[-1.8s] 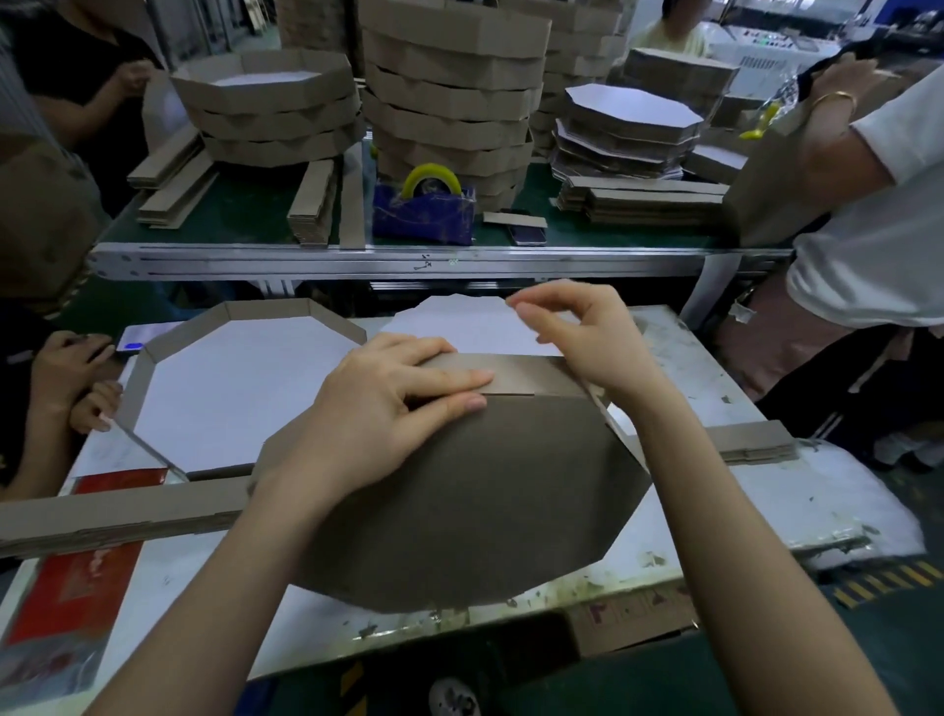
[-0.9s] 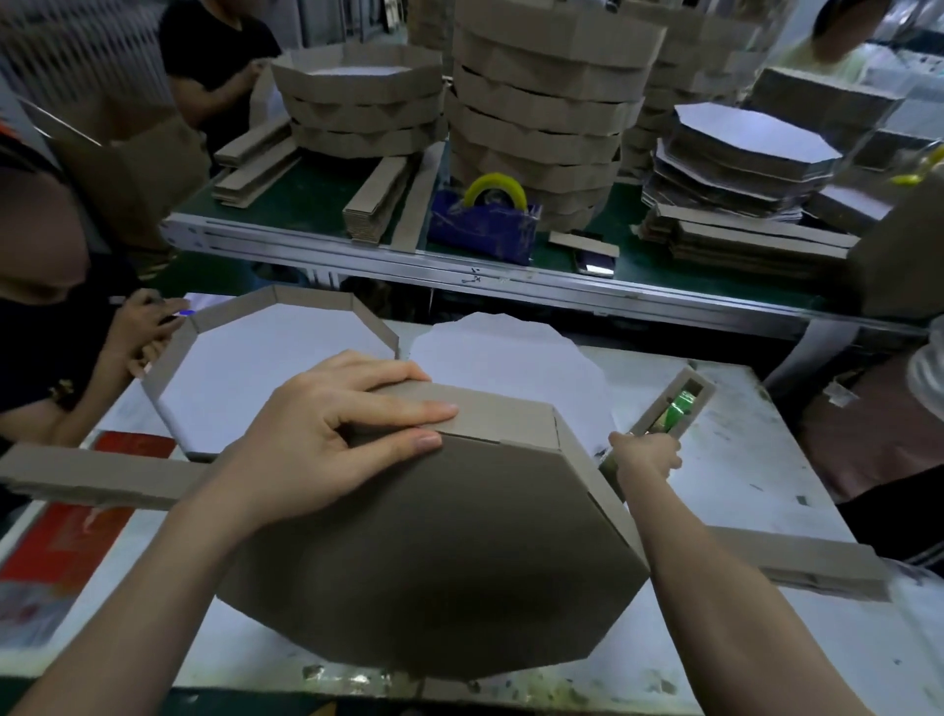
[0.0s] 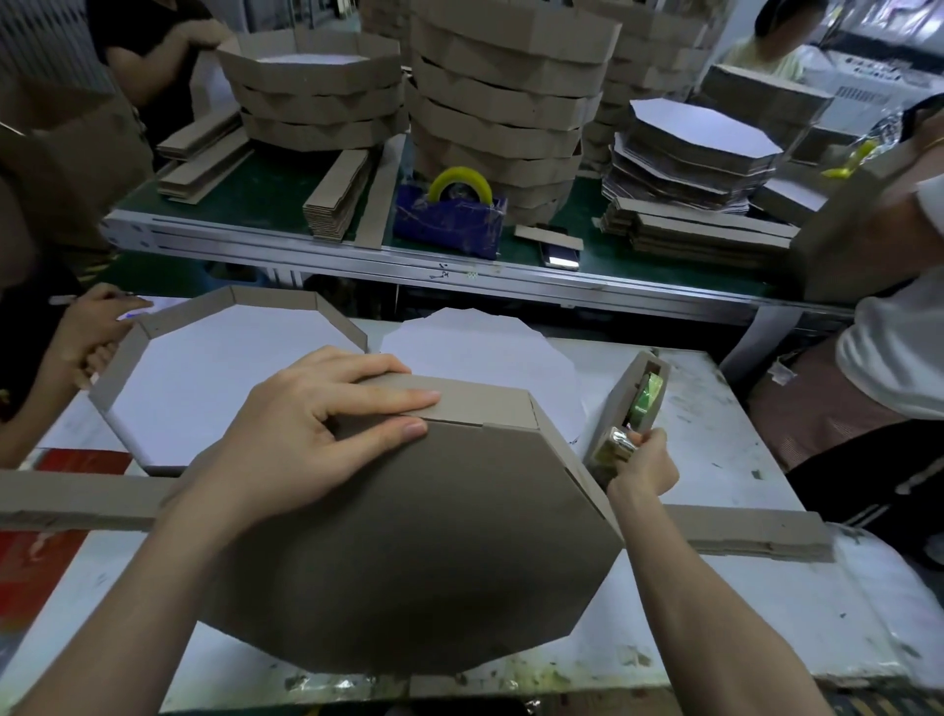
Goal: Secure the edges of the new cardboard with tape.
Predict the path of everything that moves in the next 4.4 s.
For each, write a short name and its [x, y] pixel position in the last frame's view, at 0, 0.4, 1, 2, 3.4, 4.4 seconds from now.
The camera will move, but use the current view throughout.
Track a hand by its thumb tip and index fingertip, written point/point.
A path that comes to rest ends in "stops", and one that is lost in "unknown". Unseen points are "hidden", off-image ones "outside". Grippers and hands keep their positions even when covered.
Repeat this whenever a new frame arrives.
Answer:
polygonal cardboard tray with white interior: [401, 528] [398, 531] [386, 540] [300, 637] [312, 629] [346, 586]
left hand: [416, 426]/[441, 389] [416, 425]/[438, 388] [391, 421]/[430, 389] [362, 520]/[384, 399] [374, 516]/[441, 459] [461, 482]/[486, 421]
right hand: [642, 434]/[628, 444] [618, 454]/[615, 465] [606, 414]/[606, 394] [439, 480]/[482, 407] [428, 529]/[487, 430] [594, 417]/[569, 392]

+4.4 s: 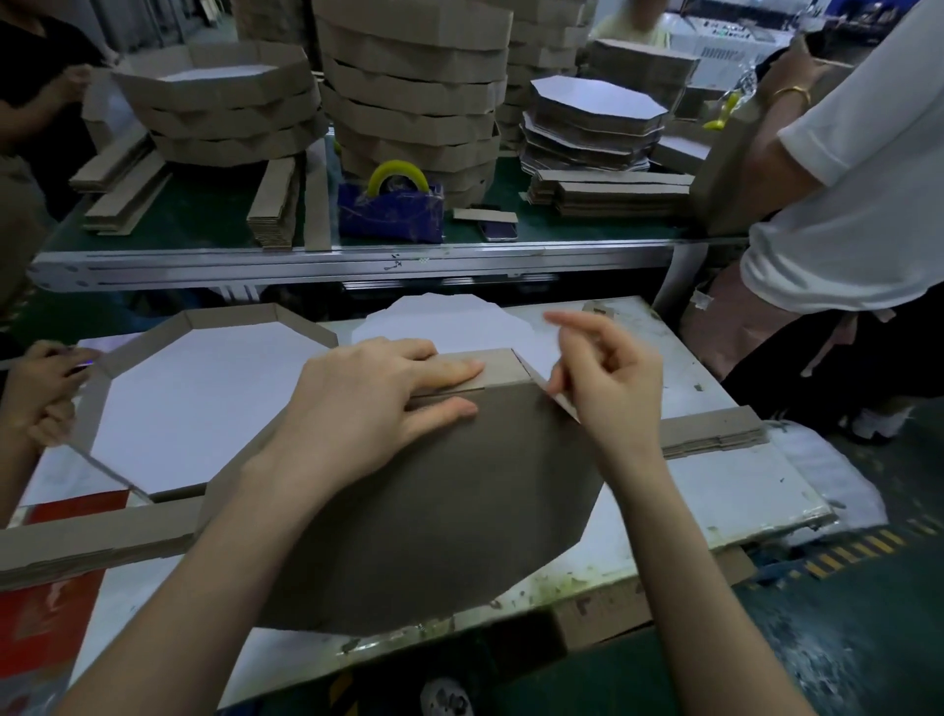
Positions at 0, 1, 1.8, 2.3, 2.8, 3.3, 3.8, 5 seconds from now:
polygonal cardboard tray with white interior: [410, 496] [454, 434] [439, 452] [409, 478] [390, 513] [412, 529] [405, 533] [405, 541]
left hand: [486, 390]/[488, 352] [481, 350]/[503, 320] [475, 350]/[487, 319] [417, 376]/[418, 323] [471, 450]/[439, 339] [520, 471]/[479, 326] [519, 469]/[467, 303] [516, 475]/[492, 341]
right hand: [569, 333]/[548, 315] [584, 358]/[583, 365] [596, 405]/[588, 416] [478, 349]/[453, 309] [497, 331]/[485, 339] [529, 360]/[516, 302] [517, 331]/[492, 288] [510, 373]/[494, 335]

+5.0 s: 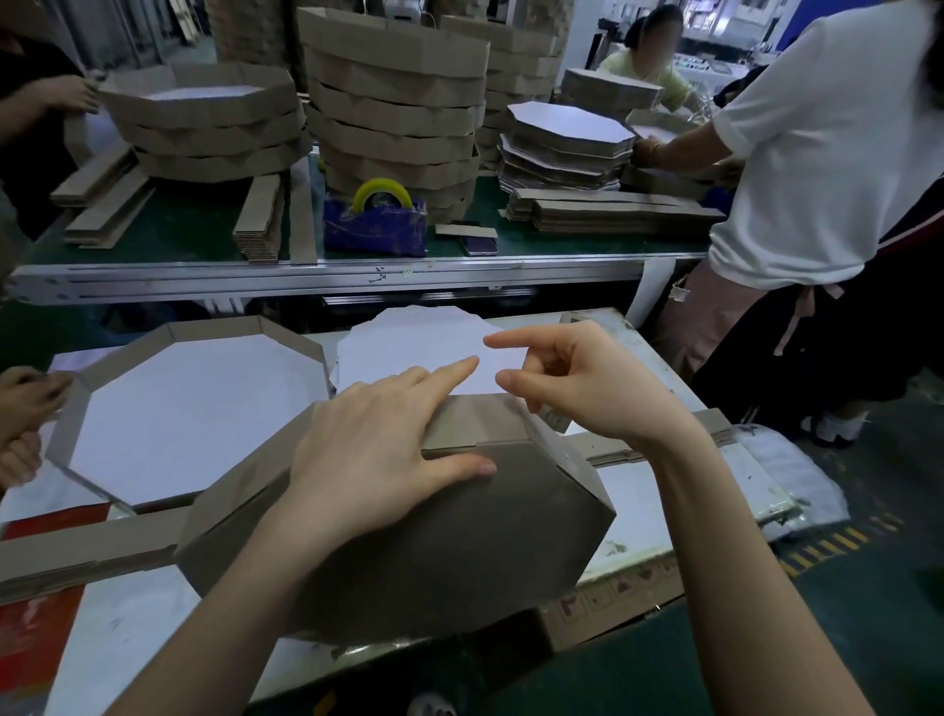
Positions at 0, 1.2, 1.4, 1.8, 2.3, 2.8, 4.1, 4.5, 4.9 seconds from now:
polygonal cardboard tray with white interior: [401, 524] [401, 520] [404, 519] [407, 522] [408, 519] [412, 509] [461, 443] [455, 446] [431, 462]
left hand: [504, 459]/[478, 340] [499, 456]/[496, 378] [504, 457]/[495, 381] [511, 463]/[490, 380] [509, 462]/[489, 378] [506, 441]/[506, 389] [501, 381]/[508, 339] [495, 382]/[501, 343] [493, 381]/[471, 319]
right hand: [496, 369]/[480, 335] [484, 381]/[488, 407] [481, 381]/[496, 421] [495, 398]/[514, 432] [505, 397]/[521, 423] [529, 406]/[515, 415] [578, 381]/[563, 388] [567, 397]/[563, 405] [554, 352]/[547, 356]

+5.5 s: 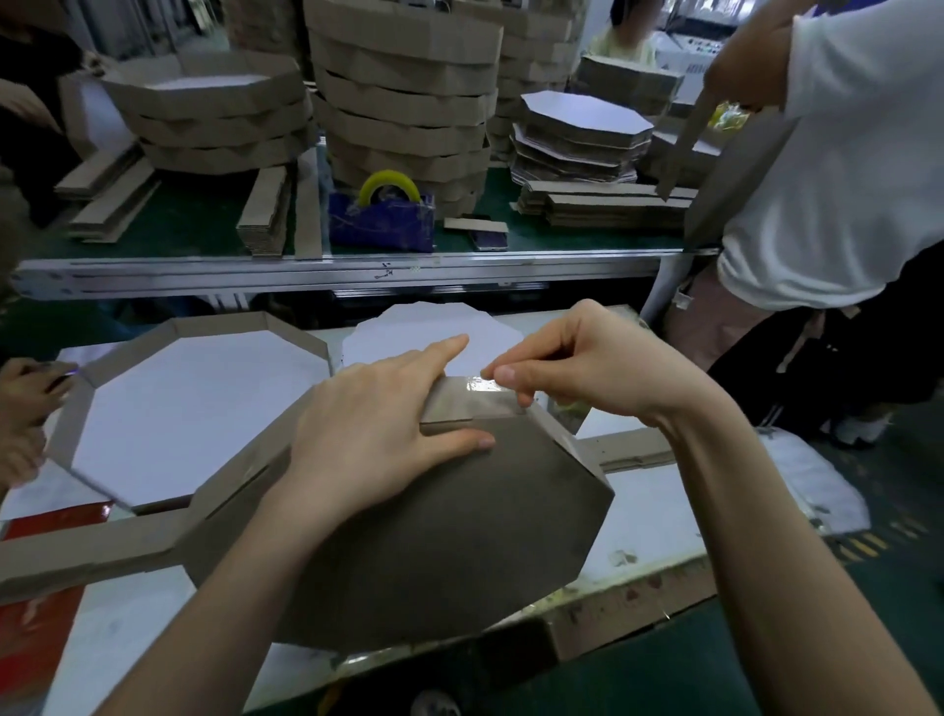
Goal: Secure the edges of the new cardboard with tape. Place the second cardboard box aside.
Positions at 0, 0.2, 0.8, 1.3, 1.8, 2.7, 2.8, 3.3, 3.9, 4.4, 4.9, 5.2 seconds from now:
polygonal cardboard tray with white interior: [406, 520] [400, 529] [392, 536] [398, 541] [398, 545] [401, 546] [401, 548] [399, 552] [377, 305] [219, 317] [209, 382] [214, 387]
left hand: [502, 436]/[471, 318] [500, 442]/[471, 328] [501, 451]/[472, 338] [510, 461]/[477, 346] [509, 478]/[476, 358] [502, 483]/[477, 360] [497, 487]/[474, 359] [491, 486]/[476, 384] [310, 289]/[332, 125] [153, 393]/[167, 340] [205, 442]/[206, 468] [188, 470]/[193, 493]
right hand: [495, 373]/[481, 375] [490, 388]/[492, 397] [488, 404]/[468, 371] [483, 411]/[499, 422] [521, 438]/[514, 435] [456, 421]/[492, 442] [454, 398]/[497, 444] [520, 448]/[506, 456] [391, 306]/[388, 248] [223, 439]/[225, 431] [250, 498]/[245, 490] [250, 493]/[244, 488]

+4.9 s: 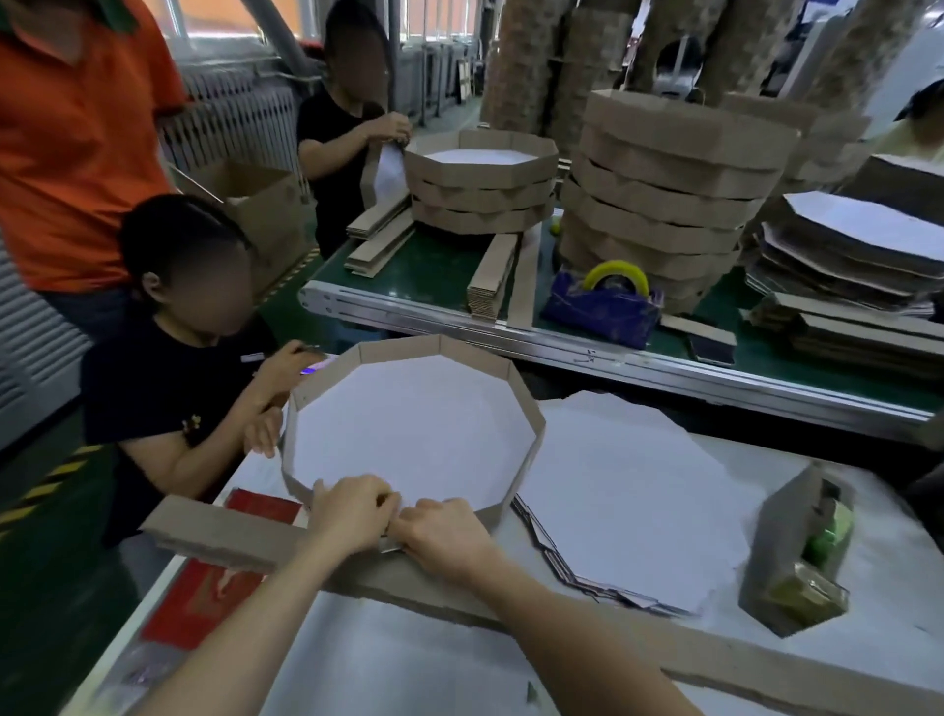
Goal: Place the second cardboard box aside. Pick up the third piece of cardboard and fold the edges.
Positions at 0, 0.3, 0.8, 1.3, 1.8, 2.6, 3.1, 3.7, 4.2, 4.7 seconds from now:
polygonal cardboard tray with white interior: [413, 435] [411, 434] [407, 434] [407, 436] [408, 430] [407, 434] [407, 439] [395, 446] stops
flat polygonal cardboard sheet: [627, 495] [627, 495] [627, 495] [627, 495] [627, 495] [627, 495] [626, 490] [678, 447] [654, 444] [636, 425]
left hand: [393, 492]/[387, 517] [369, 507]/[367, 533] [373, 500]/[358, 526] [373, 502]/[360, 525] [434, 512]/[406, 531] [431, 517]/[446, 520] [462, 500]/[473, 495] [397, 523]/[411, 534] [355, 533]/[372, 543] [545, 426]/[506, 318]
right hand: [413, 564]/[411, 554] [410, 552]/[406, 543] [416, 535]/[428, 529] [418, 605]/[447, 561] [449, 620]/[451, 575] [547, 569]/[580, 507] [602, 551]/[593, 522] [767, 529]/[742, 483] [736, 496]/[709, 451] [734, 423]/[710, 371]

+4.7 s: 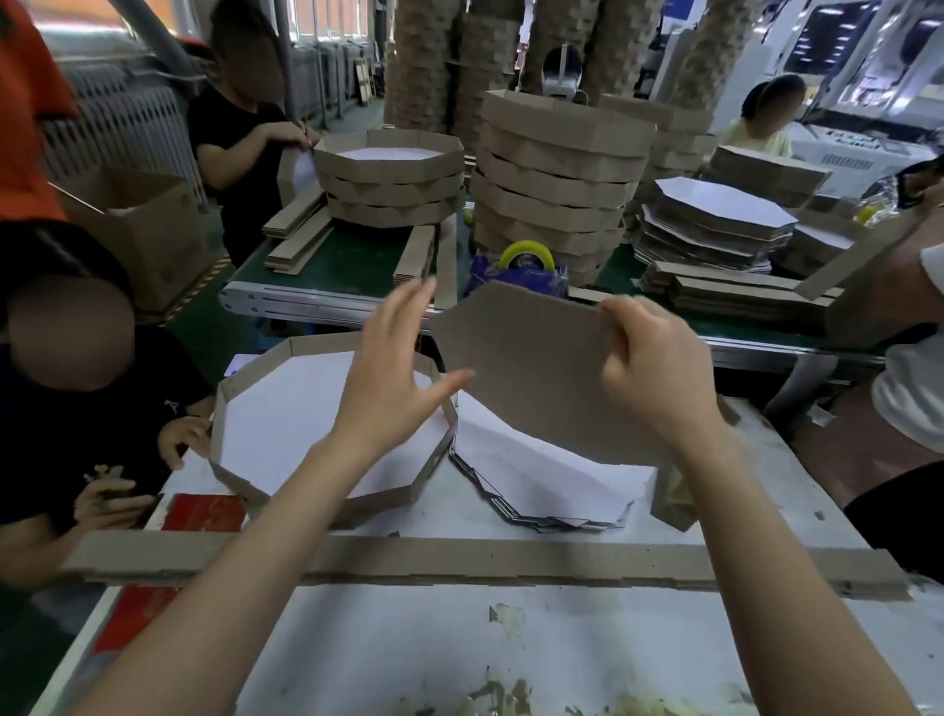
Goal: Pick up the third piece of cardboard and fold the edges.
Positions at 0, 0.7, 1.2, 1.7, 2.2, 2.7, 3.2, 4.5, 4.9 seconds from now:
flat polygonal cardboard sheet: [553, 372] [449, 597] [457, 648] [447, 626] [484, 631] [483, 629] [502, 581] [481, 599] [516, 612]
long creased cardboard strip: [479, 559] [479, 559] [479, 559] [452, 567] [428, 501] [491, 423] [543, 385] [715, 483] [743, 536]
left hand: [475, 368]/[433, 282] [425, 549]/[430, 539] [406, 602]/[431, 596] [400, 581]/[425, 579] [427, 578]/[448, 570] [455, 583]/[505, 466] [535, 515]/[495, 343] [463, 539]/[464, 531] [525, 559]/[445, 507]
right hand: [618, 345]/[597, 309] [487, 516]/[456, 512] [420, 549]/[435, 524] [417, 569]/[421, 548] [428, 519]/[430, 493] [535, 446]/[525, 410] [712, 461]/[698, 401] [563, 398]/[560, 408] [581, 446]/[575, 458]

